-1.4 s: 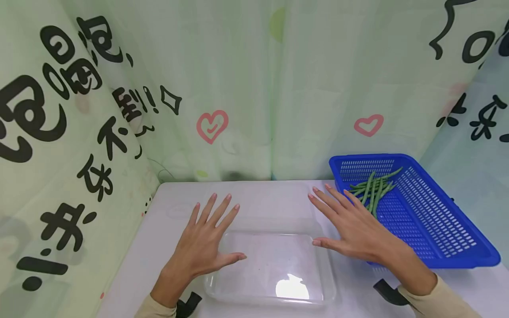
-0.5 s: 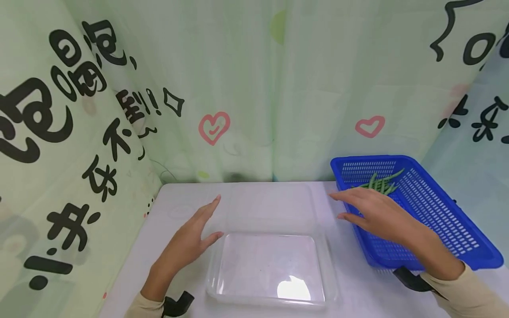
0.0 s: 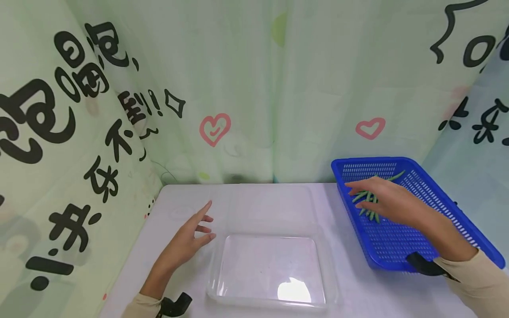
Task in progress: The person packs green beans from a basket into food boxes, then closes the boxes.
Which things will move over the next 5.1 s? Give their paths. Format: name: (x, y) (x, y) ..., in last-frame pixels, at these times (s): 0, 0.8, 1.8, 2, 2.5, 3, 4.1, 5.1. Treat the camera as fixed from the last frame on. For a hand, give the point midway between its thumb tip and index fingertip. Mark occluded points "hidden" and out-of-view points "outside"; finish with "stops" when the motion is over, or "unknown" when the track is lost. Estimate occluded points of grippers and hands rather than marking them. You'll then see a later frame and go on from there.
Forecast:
green bean: hidden hidden hidden hidden (376, 204) (376, 207) (370, 199) (356, 189)
left hand: (222, 217) (225, 231) stops
right hand: (356, 196) (367, 195) (373, 195) (375, 195) (380, 195) (383, 201) (384, 200) (372, 196)

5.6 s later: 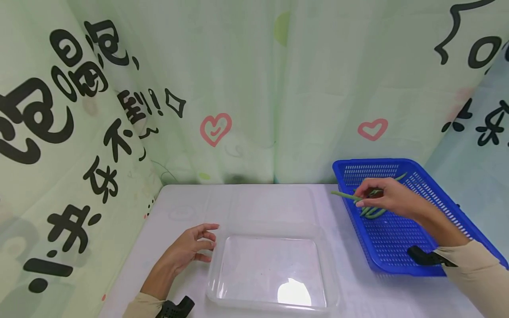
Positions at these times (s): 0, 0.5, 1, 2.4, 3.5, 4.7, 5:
green bean: (347, 196) (335, 199) (322, 207) (291, 233) (271, 259) (276, 274) (276, 274)
right hand: (361, 201) (352, 204) (341, 211) (312, 237) (294, 263) (336, 218) (345, 210)

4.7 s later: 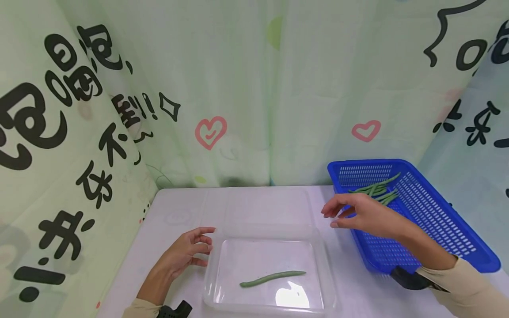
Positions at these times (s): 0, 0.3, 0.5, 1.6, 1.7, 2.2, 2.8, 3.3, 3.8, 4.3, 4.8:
green bean: hidden hidden hidden hidden hidden hidden (367, 203) (366, 202) (366, 203) (363, 195) (361, 193)
right hand: (331, 218) (340, 211) (351, 205) (370, 195) (370, 195) (371, 196) (372, 195) (374, 199) (375, 201) (378, 195) (376, 197)

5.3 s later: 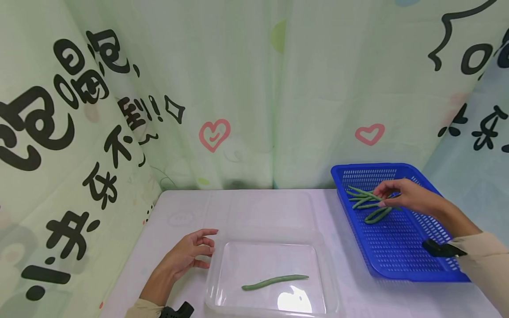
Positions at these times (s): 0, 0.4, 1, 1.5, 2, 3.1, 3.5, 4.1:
green bean: (364, 193) (362, 194) (353, 202) (336, 209) (323, 219) (296, 245) (285, 259) (271, 271)
right hand: (380, 199) (376, 201) (367, 207) (355, 215) (344, 226) (318, 249) (307, 261) (293, 270)

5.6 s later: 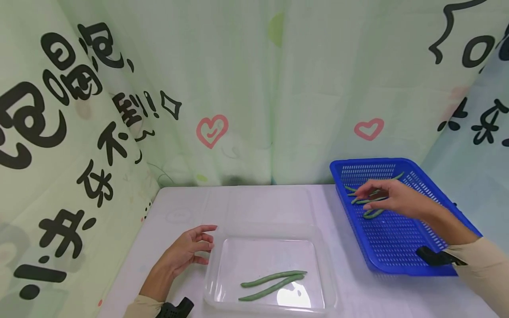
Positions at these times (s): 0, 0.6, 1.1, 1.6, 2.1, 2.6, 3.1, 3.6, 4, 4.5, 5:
green bean: (379, 211) (379, 211) (379, 211) (381, 210) (381, 211) (387, 215) (384, 208) (378, 202) (369, 192) (363, 190) (354, 195)
right hand: (364, 201) (378, 200) (384, 205) (385, 208) (387, 209) (391, 210) (387, 206) (387, 201) (384, 198) (380, 197) (372, 200)

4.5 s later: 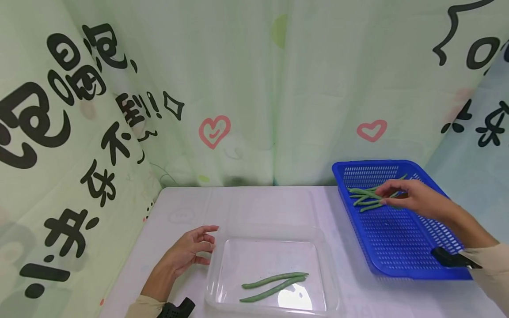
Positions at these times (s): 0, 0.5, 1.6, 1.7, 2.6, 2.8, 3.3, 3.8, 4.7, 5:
green bean: (365, 192) (356, 196) (323, 218) (320, 222) (298, 240) (291, 246) (278, 259) (278, 286) stops
right hand: (383, 199) (375, 202) (344, 224) (341, 226) (320, 243) (315, 248) (302, 260) (303, 246) (334, 218) (344, 208)

